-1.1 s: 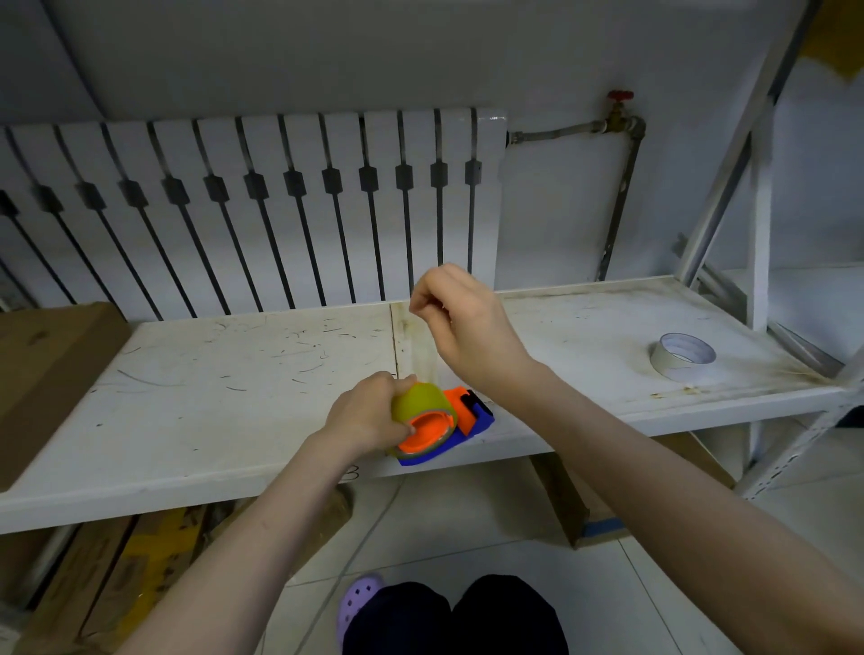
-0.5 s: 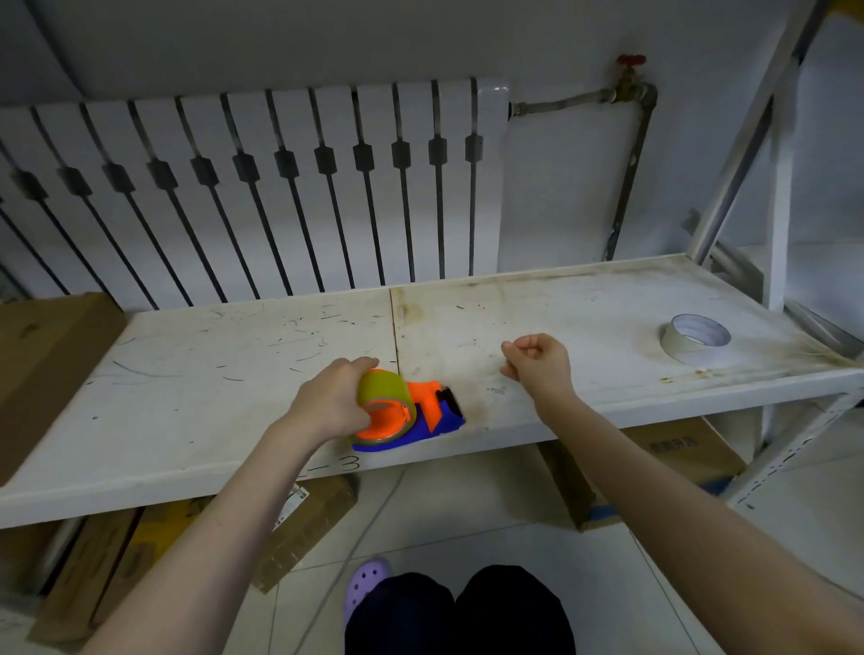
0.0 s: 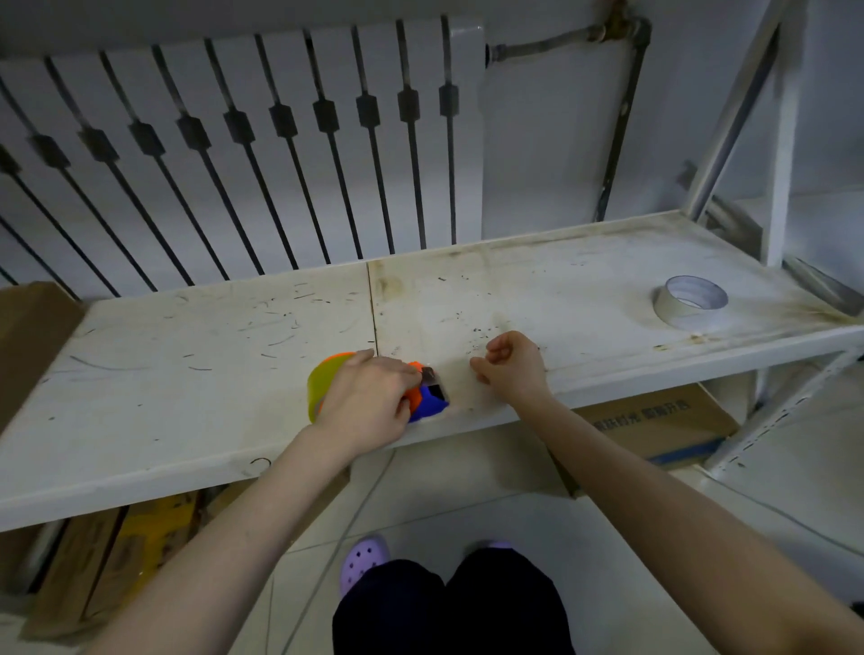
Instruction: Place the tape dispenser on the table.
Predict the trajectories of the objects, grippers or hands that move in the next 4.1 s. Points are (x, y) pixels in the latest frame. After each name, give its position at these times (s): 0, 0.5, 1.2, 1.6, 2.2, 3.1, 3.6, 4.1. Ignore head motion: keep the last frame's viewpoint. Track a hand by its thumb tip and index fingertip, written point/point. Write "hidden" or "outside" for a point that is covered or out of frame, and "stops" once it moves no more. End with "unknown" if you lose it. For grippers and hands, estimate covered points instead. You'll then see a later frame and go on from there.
orange and blue tape dispenser with yellowish tape roll: (378, 389) (376, 392) (375, 393) (376, 391) (378, 393) (388, 384) (392, 383) (401, 382)
left hand: (403, 401)/(414, 390) (410, 403)/(417, 392) (415, 411)/(419, 392) (408, 407)/(414, 395) (393, 411)/(410, 395) (454, 408)/(431, 368) (448, 387)/(419, 352) (424, 394)/(431, 376)
right hand: (476, 359)/(490, 351) (482, 372)/(490, 360) (489, 387)/(496, 376) (487, 384)/(491, 373) (475, 368)/(484, 362) (502, 357)/(513, 351) (501, 336)/(500, 331) (509, 365)/(506, 356)

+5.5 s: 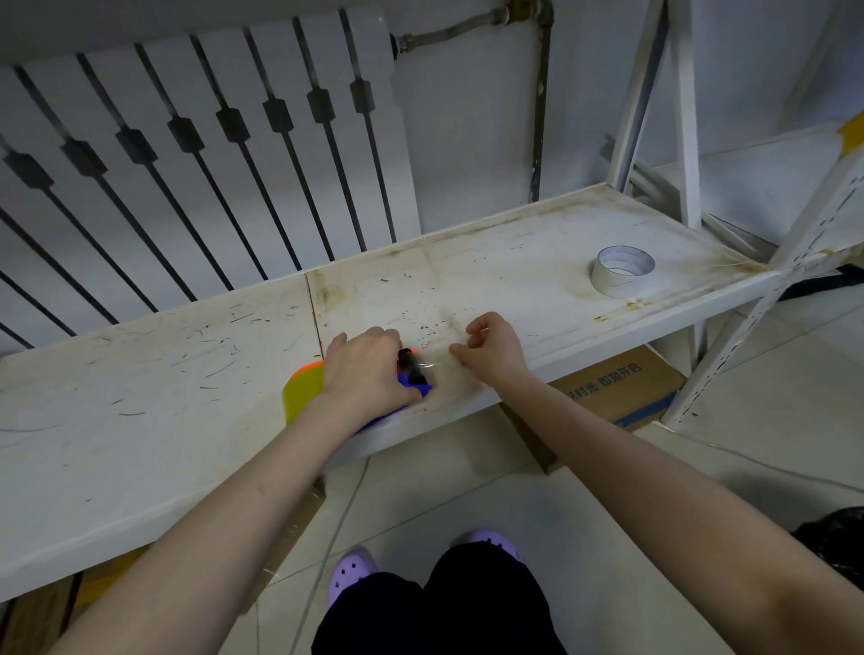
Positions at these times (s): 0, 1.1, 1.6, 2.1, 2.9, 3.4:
orange and blue tape dispenser with yellowish tape roll: (355, 392) (364, 369) (347, 364) (316, 379) (309, 384) (399, 340)
left hand: (422, 388)/(394, 358) (409, 375)/(364, 338) (387, 378)/(340, 338) (350, 386)/(298, 343) (318, 355)/(272, 332) (342, 281)/(344, 303)
right hand: (453, 345)/(469, 332) (429, 293)/(439, 281) (385, 332)/(394, 325) (345, 340)/(351, 342) (345, 355)/(327, 360) (394, 405)/(438, 285)

